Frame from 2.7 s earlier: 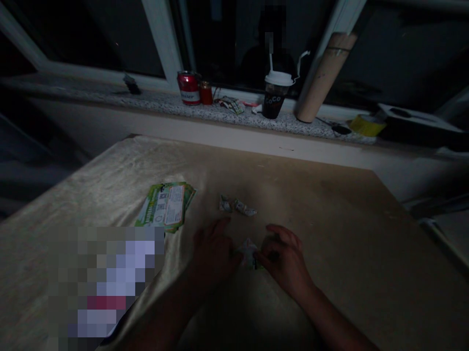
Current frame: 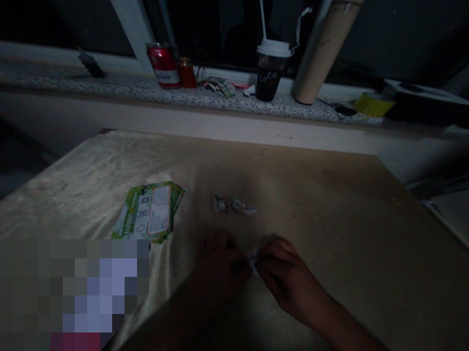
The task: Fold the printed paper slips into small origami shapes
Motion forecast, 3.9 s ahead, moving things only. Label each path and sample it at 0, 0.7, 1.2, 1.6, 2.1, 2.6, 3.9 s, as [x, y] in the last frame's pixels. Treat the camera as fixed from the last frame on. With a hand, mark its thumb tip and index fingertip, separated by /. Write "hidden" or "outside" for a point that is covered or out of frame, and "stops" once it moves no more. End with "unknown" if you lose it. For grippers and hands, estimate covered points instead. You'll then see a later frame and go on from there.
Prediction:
folded printed paper slip: [254, 260] [260, 256] [261, 261] [262, 261] [260, 274] [251, 292] [256, 299]
left hand: [247, 266]/[247, 266] [238, 265]/[243, 253] [241, 266]/[245, 265] [240, 264]/[247, 259] [253, 272]/[258, 257] [261, 276]/[266, 295] [264, 282]/[262, 300]
right hand: [258, 270]/[248, 272] [268, 262]/[266, 244] [269, 253]/[266, 242] [272, 252]/[266, 239] [268, 260]/[265, 258] [264, 282]/[260, 295] [262, 272]/[270, 293]

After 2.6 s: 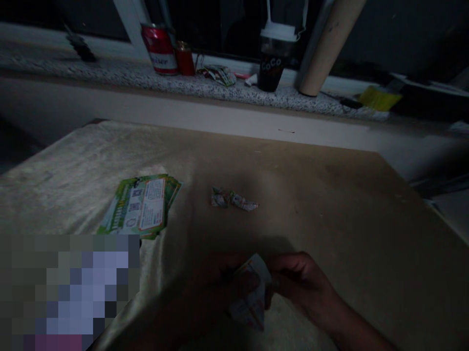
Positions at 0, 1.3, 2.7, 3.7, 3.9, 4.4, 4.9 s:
folded printed paper slip: [252, 292] [257, 300] [250, 249] [263, 247] [263, 249] [263, 249] [263, 244]
left hand: [263, 276]/[268, 297] [266, 282]/[262, 301] [247, 246]/[244, 247] [248, 262]/[246, 246] [249, 265]/[248, 255] [251, 262]/[253, 256] [246, 255]/[246, 265]
right hand: [266, 281]/[261, 296] [263, 271]/[272, 293] [285, 253]/[283, 235] [276, 259]/[281, 249] [278, 263]/[282, 257] [278, 264]/[277, 267] [277, 259]/[285, 265]

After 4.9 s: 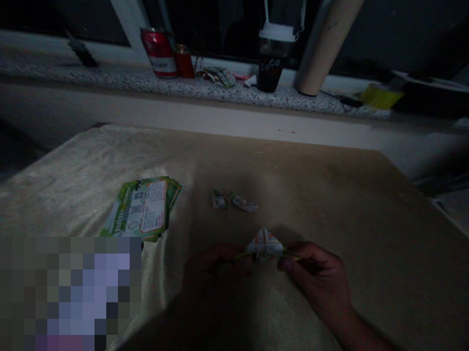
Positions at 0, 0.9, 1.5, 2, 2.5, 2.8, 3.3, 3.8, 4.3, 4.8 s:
folded printed paper slip: [265, 246] [264, 253] [260, 256] [264, 257] [261, 254] [255, 270] [257, 272] [267, 301] [258, 274] [265, 253]
left hand: [248, 257]/[247, 267] [259, 264]/[242, 258] [264, 266]/[244, 239] [260, 264]/[245, 239] [249, 262]/[247, 244] [262, 276]/[264, 281] [264, 278]/[262, 297] [265, 306]/[255, 334] [265, 276]/[262, 298] [252, 260]/[249, 268]
right hand: [279, 261]/[287, 266] [278, 258]/[290, 273] [269, 266]/[286, 277] [266, 265]/[285, 266] [280, 258]/[276, 244] [267, 273]/[264, 282] [271, 272]/[270, 279] [268, 288]/[274, 303] [272, 271]/[269, 275] [277, 261]/[278, 270]

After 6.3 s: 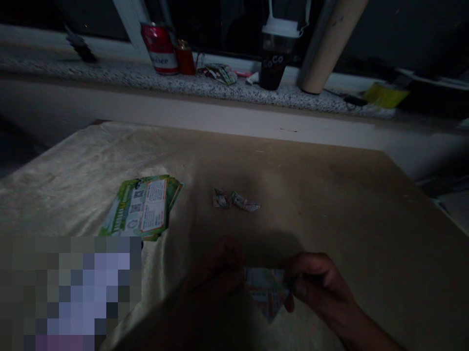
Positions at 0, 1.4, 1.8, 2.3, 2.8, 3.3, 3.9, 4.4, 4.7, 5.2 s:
folded printed paper slip: [267, 290] [264, 309] [262, 307] [268, 315] [263, 313] [268, 271] [258, 257] stops
left hand: [243, 273]/[236, 269] [265, 287]/[262, 298] [263, 286]/[263, 301] [270, 291]/[264, 307] [263, 292]/[260, 305] [243, 248]/[256, 273] [246, 253]/[239, 274] [242, 248]/[237, 267] [247, 253]/[242, 266] [240, 261]/[245, 246]
right hand: [294, 292]/[288, 286] [275, 305]/[269, 297] [270, 289]/[273, 312] [275, 281]/[297, 322] [267, 287]/[278, 315] [291, 250]/[292, 288] [281, 255]/[278, 267] [278, 266]/[274, 275] [277, 265]/[276, 276] [276, 262]/[271, 269]

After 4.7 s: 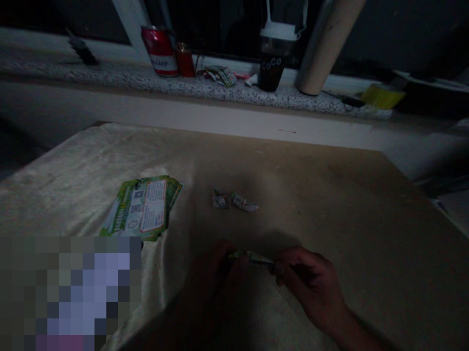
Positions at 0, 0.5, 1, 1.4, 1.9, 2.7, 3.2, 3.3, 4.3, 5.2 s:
folded printed paper slip: [256, 259] [254, 257] [259, 261] [265, 269] [264, 317] [273, 307] [279, 297] [275, 293] [262, 295] [266, 299]
left hand: [245, 252]/[241, 265] [239, 261]/[243, 246] [245, 264]/[249, 270] [248, 275]/[257, 275] [262, 288]/[251, 325] [279, 328]/[274, 336] [282, 319]/[274, 326] [280, 311]/[277, 320] [257, 274]/[258, 286] [264, 287]/[263, 292]
right hand: [275, 264]/[274, 275] [275, 261]/[270, 268] [270, 272]/[270, 277] [272, 271]/[268, 266] [275, 319]/[258, 311] [283, 298]/[288, 312] [284, 286]/[308, 306] [286, 286]/[301, 304] [273, 286]/[279, 304] [274, 287]/[283, 310]

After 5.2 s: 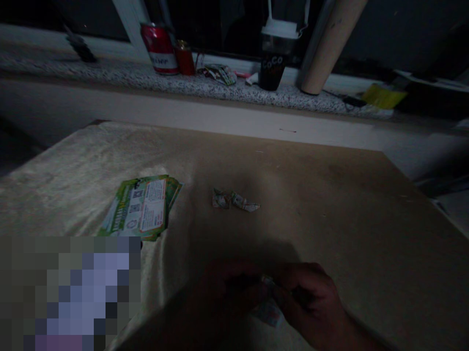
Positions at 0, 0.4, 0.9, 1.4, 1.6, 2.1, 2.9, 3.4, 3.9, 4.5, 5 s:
folded printed paper slip: [267, 300] [264, 291] [267, 295] [272, 286] [271, 287] [268, 294] [267, 308] [266, 310] [268, 294] [275, 294] [277, 295]
left hand: [265, 288]/[264, 293] [259, 281]/[254, 285] [261, 284]/[261, 287] [260, 287]/[265, 287] [261, 292]/[264, 295] [263, 283]/[259, 299] [260, 288]/[256, 304] [269, 287]/[256, 307] [254, 285]/[248, 296] [262, 294]/[265, 308] [272, 302]/[274, 320]
right hand: [275, 288]/[283, 311] [272, 281]/[271, 291] [279, 282]/[278, 294] [267, 290]/[267, 293] [267, 292]/[267, 299] [271, 289]/[271, 303] [275, 306]/[279, 328] [275, 304]/[293, 340] [275, 279]/[277, 294] [268, 296]/[266, 313] [270, 299]/[267, 310]

